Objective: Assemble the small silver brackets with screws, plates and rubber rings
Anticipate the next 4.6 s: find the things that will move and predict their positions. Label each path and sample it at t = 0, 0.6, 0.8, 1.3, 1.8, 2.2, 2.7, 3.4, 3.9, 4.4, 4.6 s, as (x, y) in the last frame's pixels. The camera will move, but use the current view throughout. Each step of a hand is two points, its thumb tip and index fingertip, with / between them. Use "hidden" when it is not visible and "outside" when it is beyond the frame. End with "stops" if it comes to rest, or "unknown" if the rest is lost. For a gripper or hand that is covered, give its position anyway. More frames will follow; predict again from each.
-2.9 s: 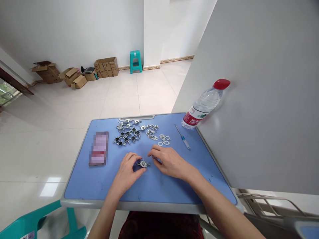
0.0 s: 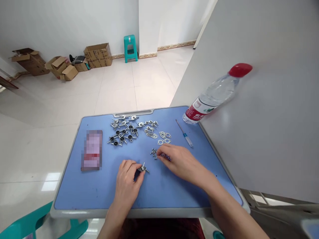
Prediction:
small thin screwdriver: (164, 155) hidden hidden hidden hidden hidden hidden hidden hidden (165, 154) (176, 155)
tiny silver screw: hidden hidden hidden (148, 166) (145, 169) (144, 169) (144, 169) hidden hidden (174, 183) (174, 183)
right hand: (160, 156)/(159, 160) (159, 158)/(160, 160) (159, 156)/(159, 160) (155, 165)/(149, 168) (149, 165)/(144, 170) (148, 165)/(144, 171) (147, 166)/(145, 171) (147, 167)/(145, 169) (153, 166)/(147, 168) (160, 153)/(158, 155) (170, 156)/(168, 161)

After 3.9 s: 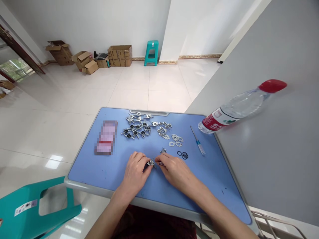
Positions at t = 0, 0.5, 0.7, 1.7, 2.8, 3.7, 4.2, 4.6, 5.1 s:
small thin screwdriver: hidden (177, 153) (189, 156) hidden hidden hidden hidden hidden (171, 153)
tiny silver screw: hidden (182, 181) (182, 181) hidden hidden (154, 163) hidden hidden hidden
right hand: (162, 162)/(156, 164) (172, 151)/(170, 153) (182, 155)/(180, 159) (184, 180)/(179, 181) (159, 163)/(155, 168) (158, 163)/(154, 164) (159, 164)/(154, 165) (160, 166)/(153, 165) (166, 142)/(162, 147)

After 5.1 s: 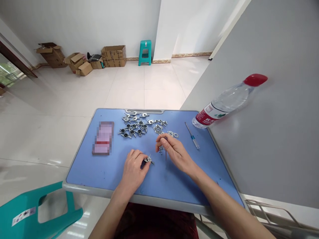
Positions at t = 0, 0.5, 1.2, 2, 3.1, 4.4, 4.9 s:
small thin screwdriver: (166, 149) (161, 151) (157, 154) (156, 155) (155, 155) (156, 155) (156, 150)
left hand: (147, 160)/(148, 161) (147, 160)/(149, 161) (148, 160)/(148, 161) (147, 160)/(149, 162) (147, 160)/(148, 162) (147, 161)/(148, 160) (146, 163)/(143, 173)
right hand: (160, 138)/(157, 143) (159, 148)/(156, 155) (155, 154)/(153, 158) (152, 155)/(148, 152) (157, 154)/(148, 149) (156, 156)/(151, 154) (156, 149)/(150, 146)

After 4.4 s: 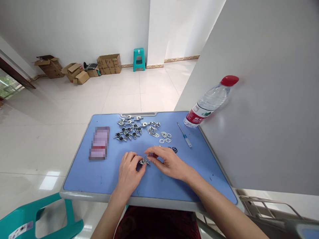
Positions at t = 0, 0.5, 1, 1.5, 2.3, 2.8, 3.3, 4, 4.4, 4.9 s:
small thin screwdriver: (149, 155) (149, 151) (165, 147) hidden hidden hidden hidden (155, 145) (151, 156) (150, 156)
left hand: (143, 162)/(143, 161) (142, 165)/(139, 175) (133, 162)/(135, 172) (132, 160)/(134, 169) (144, 162)/(147, 154) (144, 161)/(147, 161) (144, 162)/(146, 163) (144, 162)/(147, 164) (144, 161)/(147, 162) (144, 161)/(147, 161)
right hand: (150, 156)/(144, 155) (150, 150)/(144, 148) (164, 147)/(158, 149) (159, 152)/(157, 156) (149, 158)/(149, 161) (149, 159)/(147, 161) (150, 159)/(148, 163) (156, 148)/(149, 145) (153, 151)/(148, 152) (152, 153)/(148, 157)

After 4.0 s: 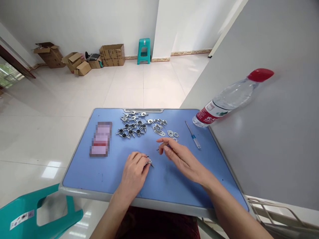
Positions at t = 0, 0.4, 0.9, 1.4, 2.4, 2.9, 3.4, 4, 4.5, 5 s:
small thin screwdriver: (162, 145) (157, 157) (157, 158) (155, 158) (155, 157) (154, 162) (154, 164) (154, 161) (156, 162) (156, 158)
left hand: (148, 161)/(151, 164) (148, 161)/(151, 162) (148, 161)/(151, 161) (148, 161)/(151, 160) (148, 161)/(151, 161) (147, 162)/(150, 162) (148, 164)/(150, 161) (148, 162)/(150, 160) (149, 162)/(151, 159) (148, 162)/(152, 157)
right hand: (164, 148)/(155, 144) (160, 152)/(155, 152) (159, 154)/(154, 158) (156, 159)/(146, 156) (155, 158)/(147, 153) (154, 160)/(143, 155) (156, 161)/(145, 152) (156, 157)/(146, 150) (158, 158)/(146, 150) (156, 154)/(149, 151)

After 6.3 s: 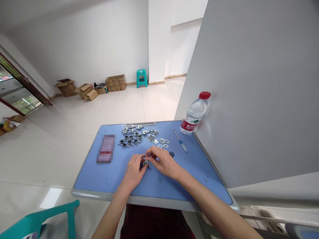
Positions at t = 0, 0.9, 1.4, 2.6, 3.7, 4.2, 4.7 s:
left hand: (146, 164)/(148, 159) (147, 167)/(148, 155) (148, 166)/(149, 161) (149, 166)/(148, 158) (148, 167)/(148, 165) stops
right hand: (147, 157)/(148, 158) (146, 158)/(144, 159) (144, 158)/(140, 161) (145, 159)/(140, 161) (147, 157)/(144, 160) (147, 158)/(143, 162) (146, 158)/(147, 162)

